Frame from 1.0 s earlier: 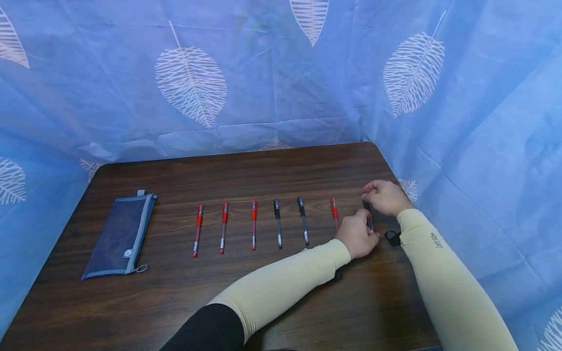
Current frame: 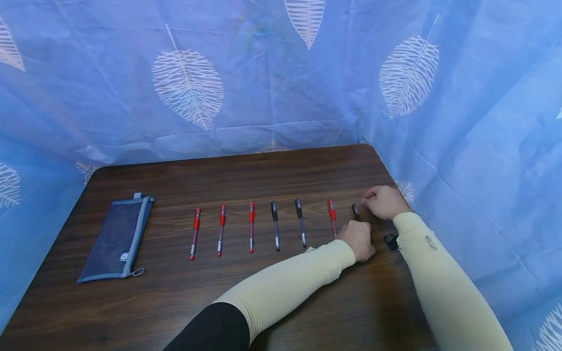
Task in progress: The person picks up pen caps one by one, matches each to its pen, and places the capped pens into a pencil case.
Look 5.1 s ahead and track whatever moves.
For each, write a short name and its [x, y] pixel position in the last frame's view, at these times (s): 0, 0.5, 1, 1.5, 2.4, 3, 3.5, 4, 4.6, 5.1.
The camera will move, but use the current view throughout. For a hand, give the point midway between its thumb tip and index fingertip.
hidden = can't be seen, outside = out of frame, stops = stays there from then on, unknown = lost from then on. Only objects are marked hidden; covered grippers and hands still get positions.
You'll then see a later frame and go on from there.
black gel pen: hidden [401, 226] [401, 226] [401, 226] [401, 226] [401, 226] [389, 225] [378, 223] [374, 220] [366, 218]
clear pen cap with black clip: hidden [392, 202] [392, 202] [391, 202] [389, 202] [387, 199] [380, 201] [381, 202] [388, 192] [380, 180]
left hand: [375, 242] [377, 242] [379, 243] [408, 258] [421, 265] [409, 249] [400, 247] [394, 244] [381, 230] [374, 224]
right hand: [371, 199] [405, 203] [399, 213] [396, 211] [401, 210] [397, 213] [394, 207] [393, 207] [395, 198] [385, 179]

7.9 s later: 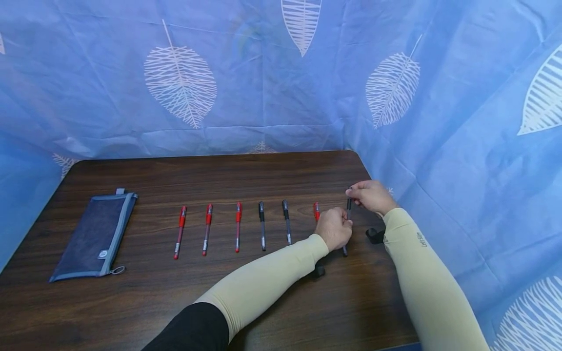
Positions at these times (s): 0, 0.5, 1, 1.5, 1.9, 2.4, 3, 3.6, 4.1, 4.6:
black gel pen: [348, 218] [354, 219] [361, 223] [365, 223] [367, 226] [365, 227] [359, 231] stops
clear pen cap with black clip: [350, 193] [351, 200] [358, 203] hidden hidden hidden hidden [354, 213] stops
left hand: [357, 221] [365, 226] [373, 235] [377, 243] [376, 249] [376, 250] [372, 253] [297, 245] [232, 252] [193, 257]
right hand: [355, 194] [357, 199] [368, 203] [371, 208] [369, 213] [367, 212] [367, 213] [366, 213] [356, 208] [312, 214]

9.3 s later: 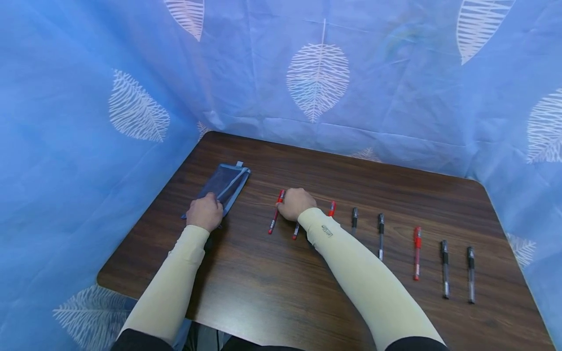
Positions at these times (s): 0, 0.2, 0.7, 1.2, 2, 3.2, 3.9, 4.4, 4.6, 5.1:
blue mesh pencil case: [220, 191] [221, 190] [222, 190] [222, 191] [228, 195] [239, 200] [241, 200] stops
red gel pen: [277, 212] [276, 212] [279, 212] [274, 208] [257, 199] [247, 207] [243, 201] [246, 199] stops
left hand: [223, 202] [222, 202] [224, 203] [224, 203] [232, 208] [242, 214] stops
right hand: [289, 208] [286, 206] [287, 206] [282, 200] [266, 193] [257, 201] [260, 204] [279, 194] [298, 188] [318, 192]

